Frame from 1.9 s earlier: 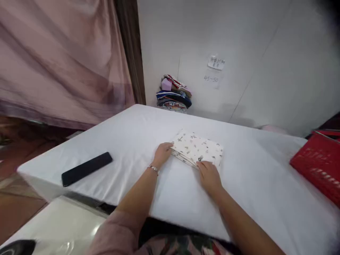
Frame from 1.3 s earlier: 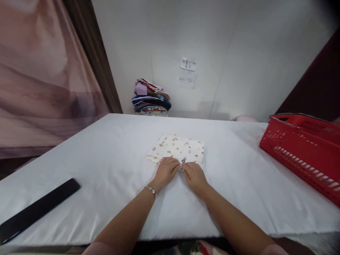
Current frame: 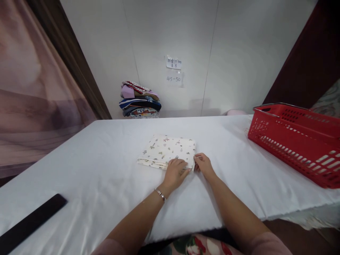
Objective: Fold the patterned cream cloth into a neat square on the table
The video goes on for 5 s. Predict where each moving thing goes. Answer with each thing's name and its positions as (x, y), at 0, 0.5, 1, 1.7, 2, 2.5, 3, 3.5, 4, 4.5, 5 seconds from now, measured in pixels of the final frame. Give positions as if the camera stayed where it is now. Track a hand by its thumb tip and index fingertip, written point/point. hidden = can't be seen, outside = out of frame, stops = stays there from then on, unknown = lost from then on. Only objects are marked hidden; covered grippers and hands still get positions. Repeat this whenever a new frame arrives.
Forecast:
left hand: (190, 170)/(190, 166) (188, 165)/(187, 172) (188, 165)/(186, 173) (189, 167)/(189, 171) (192, 171)/(190, 169) (190, 168)/(189, 171) (190, 168)/(189, 171) (193, 171)/(191, 170) (191, 169)/(189, 171) stops
right hand: (194, 156)/(195, 157) (194, 159)/(196, 163) (191, 165)/(194, 169) (192, 166)/(194, 168) (192, 166)/(194, 168) (193, 163)/(197, 168) (192, 167)/(197, 172) (192, 166)/(196, 170) (192, 166)/(193, 172) (193, 165)/(194, 167) (191, 171)/(186, 162)

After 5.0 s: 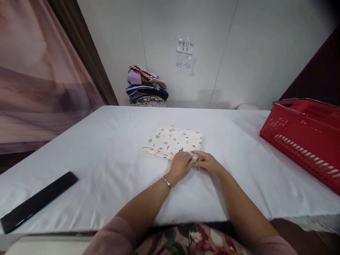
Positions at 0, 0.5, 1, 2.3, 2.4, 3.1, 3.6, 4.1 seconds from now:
left hand: (194, 160)/(192, 162) (195, 162)/(194, 162) (193, 163)/(193, 164) (150, 149)/(152, 146) (152, 152)/(153, 151) (152, 161)/(156, 159) (156, 158)/(155, 159) (152, 161)/(155, 160)
right hand: (196, 163)/(191, 154) (196, 163)/(194, 158) (197, 164)/(194, 161) (199, 164)/(191, 159) (204, 161)/(197, 156) (210, 161)/(202, 155) stops

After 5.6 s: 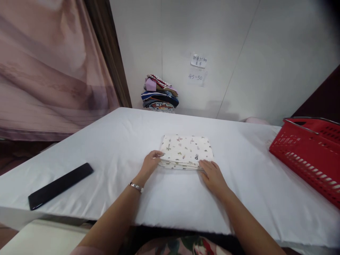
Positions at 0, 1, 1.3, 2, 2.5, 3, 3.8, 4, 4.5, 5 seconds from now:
left hand: (160, 159)/(163, 154) (163, 156)/(164, 154) (163, 156)/(163, 154) (163, 154)/(163, 149) (163, 154)/(162, 150) (163, 154)/(163, 150) (165, 151)/(163, 146) (167, 154)/(166, 148) stops
right hand: (204, 172)/(198, 163) (185, 165)/(184, 158) (186, 166)/(184, 158) (186, 167)/(184, 158) (185, 165)/(184, 159) (186, 159)/(185, 154) (187, 169)/(187, 159) (187, 169)/(186, 159) (199, 162)/(198, 159) (199, 162)/(198, 159)

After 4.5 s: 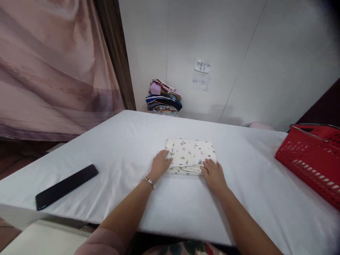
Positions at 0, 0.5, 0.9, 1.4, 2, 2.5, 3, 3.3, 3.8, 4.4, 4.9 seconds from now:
left hand: (170, 158)/(169, 152) (172, 158)/(171, 152) (172, 159)/(170, 153) (171, 159)/(171, 153) (171, 159)/(171, 153) (165, 160)/(170, 152) (176, 162)/(177, 159) (171, 155)/(172, 152) (174, 141)/(168, 142) (175, 139)/(170, 135) (176, 154)/(177, 152)
right hand: (203, 167)/(202, 164) (203, 167)/(202, 164) (203, 167)/(202, 164) (203, 167)/(201, 164) (203, 167)/(201, 164) (204, 171)/(202, 166) (204, 175)/(201, 166) (206, 176)/(202, 167) (210, 145)/(214, 142) (208, 145)/(211, 140) (198, 161)/(194, 162)

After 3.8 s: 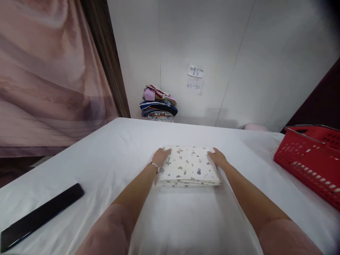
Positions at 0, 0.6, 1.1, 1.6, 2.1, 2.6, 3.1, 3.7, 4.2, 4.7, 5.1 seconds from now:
left hand: (171, 149)/(165, 150) (171, 147)/(166, 143) (173, 165)/(174, 162) (179, 175)/(182, 173) (182, 174)/(181, 176) (178, 173)/(183, 170) (168, 173)/(174, 173) (170, 176)/(177, 174) stops
right hand: (208, 151)/(212, 148) (206, 152)/(209, 146) (197, 171)/(193, 172) (191, 176)/(188, 175) (190, 175)/(187, 175) (188, 175)/(187, 175) (189, 178)/(185, 176) (215, 179)/(209, 178) (215, 173)/(217, 179) (217, 177)/(221, 182) (216, 177)/(217, 179)

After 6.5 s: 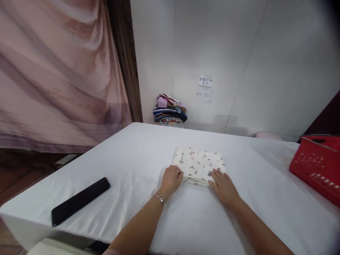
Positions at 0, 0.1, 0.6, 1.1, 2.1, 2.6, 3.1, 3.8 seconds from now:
left hand: (181, 173)/(181, 178) (180, 169)/(180, 174) (188, 166)/(186, 159) (192, 154)/(188, 148) (180, 166)/(173, 162) (190, 177)/(189, 171) (192, 179)/(192, 181) (185, 176)/(185, 181)
right hand: (210, 181)/(209, 172) (210, 182)/(209, 173) (208, 161)/(209, 154) (209, 160)/(213, 154) (223, 180)/(223, 171) (214, 183)/(208, 177) (209, 182)/(204, 179) (212, 185)/(205, 179)

